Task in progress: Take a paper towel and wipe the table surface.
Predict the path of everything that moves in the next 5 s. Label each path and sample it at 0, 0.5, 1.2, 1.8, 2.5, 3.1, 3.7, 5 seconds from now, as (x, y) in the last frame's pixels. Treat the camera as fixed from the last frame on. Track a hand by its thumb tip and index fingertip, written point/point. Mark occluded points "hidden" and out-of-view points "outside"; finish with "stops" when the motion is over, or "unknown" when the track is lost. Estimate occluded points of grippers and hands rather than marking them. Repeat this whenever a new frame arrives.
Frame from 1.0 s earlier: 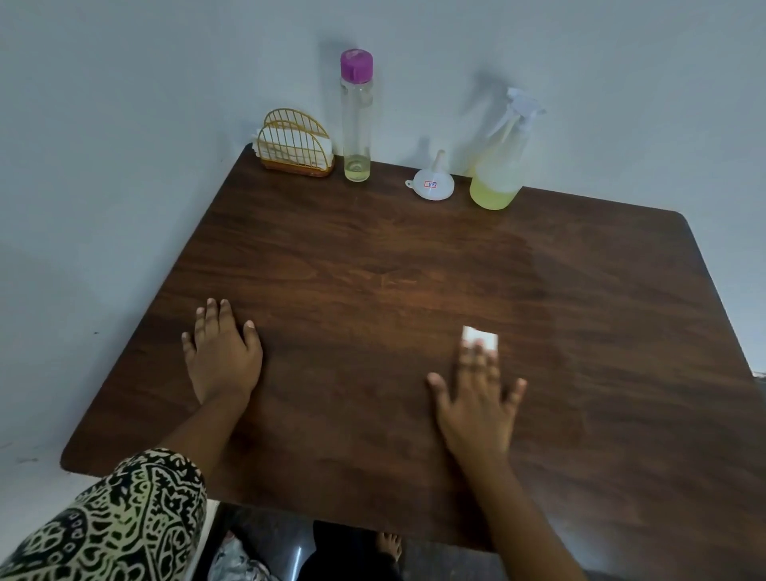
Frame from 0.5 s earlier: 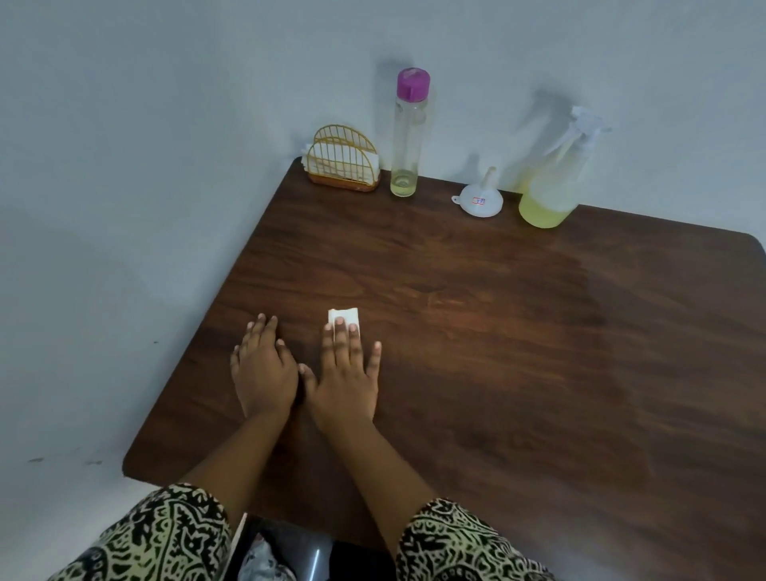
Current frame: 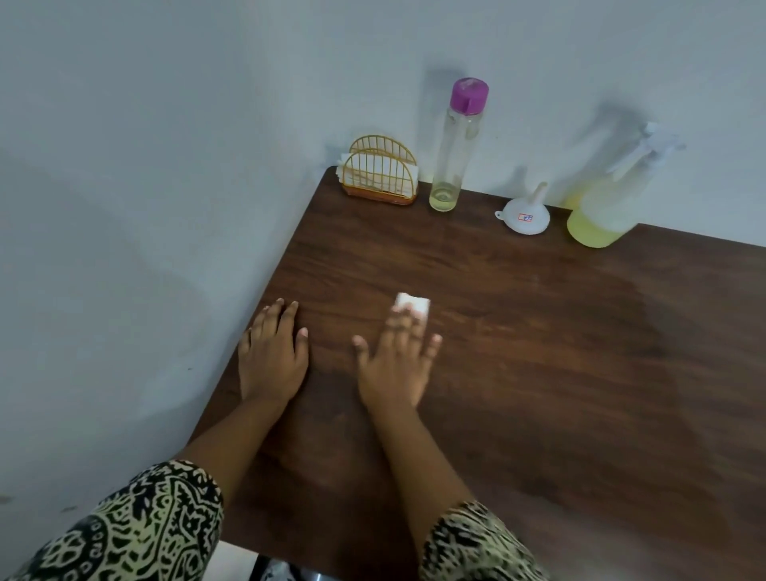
folded white paper towel: (412, 307) (439, 270) (393, 232) (420, 305) (423, 379) (612, 380) (439, 223) outside
left hand: (300, 332)/(290, 306) (295, 318)/(282, 289) (302, 319)/(294, 293) (294, 321)/(290, 296) (324, 407)/(308, 375) (361, 409)/(345, 378) (402, 310)/(384, 290) outside
right hand: (361, 334)/(406, 303) (391, 283)/(433, 267) (352, 249)/(389, 229) (369, 329)/(415, 304) (375, 425)/(415, 375) (549, 393)/(595, 375) (413, 243)/(432, 220) outside

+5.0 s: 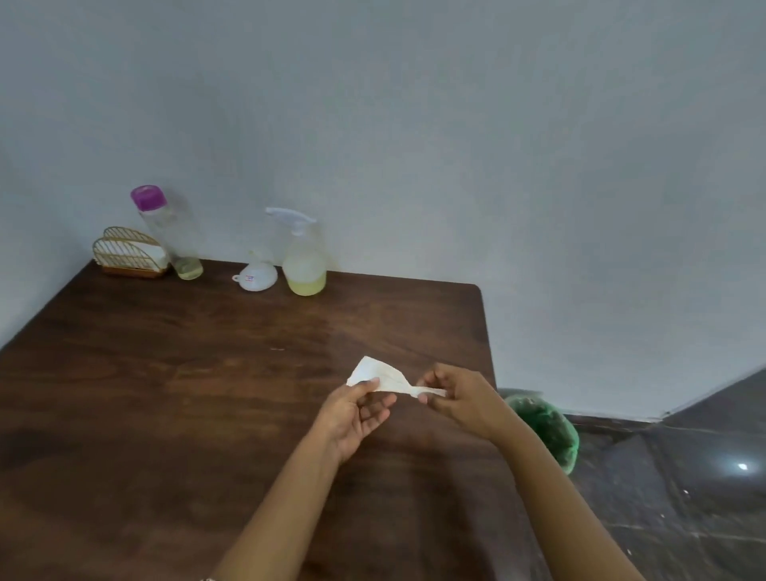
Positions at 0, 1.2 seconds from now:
folded white paper towel: (383, 376) (584, 403)
left hand: (378, 383)/(383, 383) (580, 413)/(573, 402)
right hand: (420, 399)/(418, 393) (615, 413)/(602, 399)

